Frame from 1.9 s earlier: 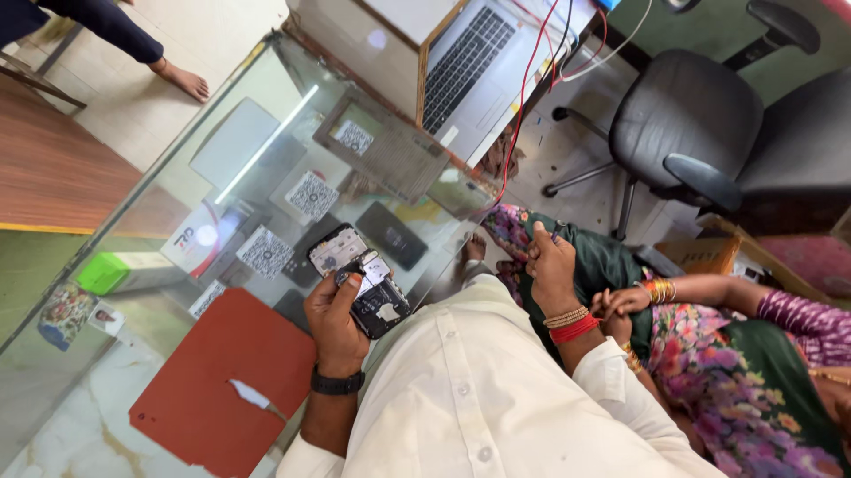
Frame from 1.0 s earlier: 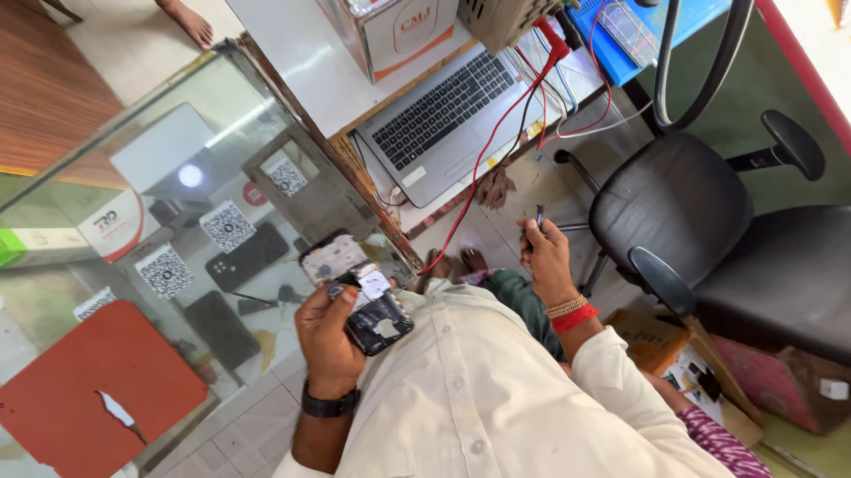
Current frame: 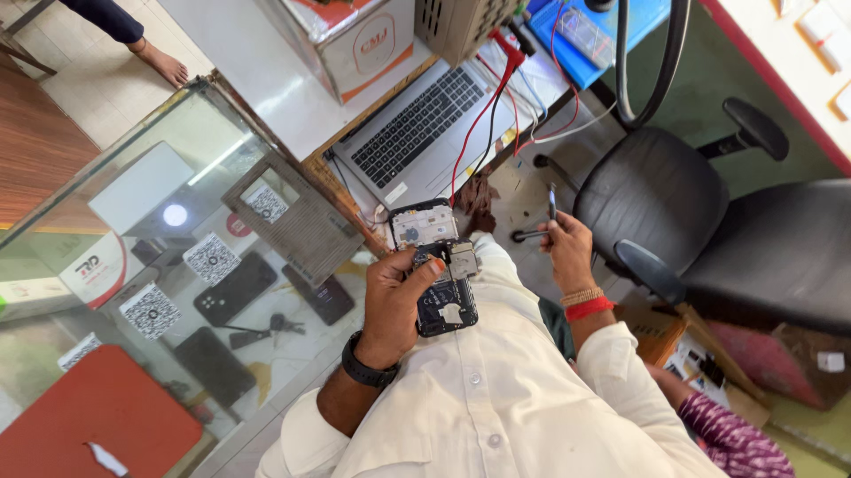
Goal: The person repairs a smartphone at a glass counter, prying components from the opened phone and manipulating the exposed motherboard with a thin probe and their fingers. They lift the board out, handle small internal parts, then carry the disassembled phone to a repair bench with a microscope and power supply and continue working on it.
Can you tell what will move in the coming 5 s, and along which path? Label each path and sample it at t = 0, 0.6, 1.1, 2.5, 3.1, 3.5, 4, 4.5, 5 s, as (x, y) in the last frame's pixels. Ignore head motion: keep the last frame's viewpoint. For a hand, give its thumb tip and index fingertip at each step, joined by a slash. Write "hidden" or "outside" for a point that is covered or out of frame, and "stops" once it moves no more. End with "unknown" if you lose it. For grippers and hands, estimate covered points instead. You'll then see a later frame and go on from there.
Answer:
opened smartphone with loose motherboard: (435, 267) (584, 145) (599, 141) (559, 112) (548, 110) (547, 118) (576, 156) (586, 178) (572, 210)
thin dark screwdriver: (552, 206) (566, 92) (550, 64) hidden hidden hidden (557, 36) (557, 36) hidden
black office chair: (698, 223) (698, 223) (698, 223) (765, 180) (767, 170) (844, 48) stops
small clear plastic parts box: (586, 36) (586, 36) (586, 36) (586, 36) (586, 36) (586, 36) (606, 31) stops
left hand: (436, 266)/(445, 257) (589, 140)/(592, 130) (601, 133)/(600, 123) (554, 105)/(550, 94) (547, 112)/(549, 101) (549, 119)/(544, 109) (575, 158)/(562, 148) (587, 179)/(573, 165) (572, 213)/(557, 199)
right hand: (547, 212)/(542, 202) (574, 71)/(571, 94) (561, 55)/(550, 68) (627, 160)/(621, 152) (639, 202)/(632, 200) (635, 54)/(654, 29) (600, 37)/outside (549, 55)/(552, 41) (533, 49)/(533, 42)

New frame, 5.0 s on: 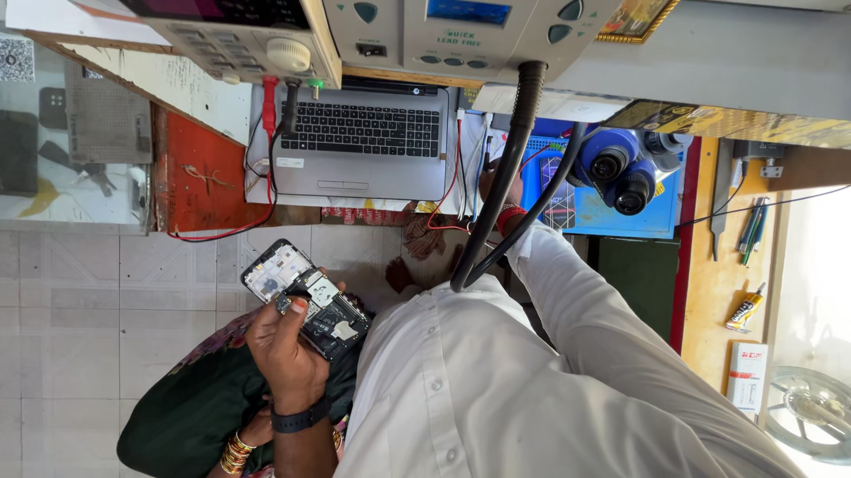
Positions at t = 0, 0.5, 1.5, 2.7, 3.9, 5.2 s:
opened smartphone with loose motherboard: (306, 299) (312, 289) (328, 275) (321, 295) (348, 336) (647, 345)
small clear plastic parts box: (556, 194) (556, 194) (567, 194) (508, 182) hidden (610, 194)
left hand: (299, 301)/(306, 279) (308, 291)/(315, 270) (322, 273)/(330, 252) (317, 295)/(327, 275) (339, 334)/(363, 320) (662, 347)/(663, 352)
right hand: (479, 156)/(487, 150) (482, 138)/(481, 126) (539, 187)/(596, 173) (477, 184)/(536, 170) (494, 207)/(514, 194) (583, 351)/(587, 352)

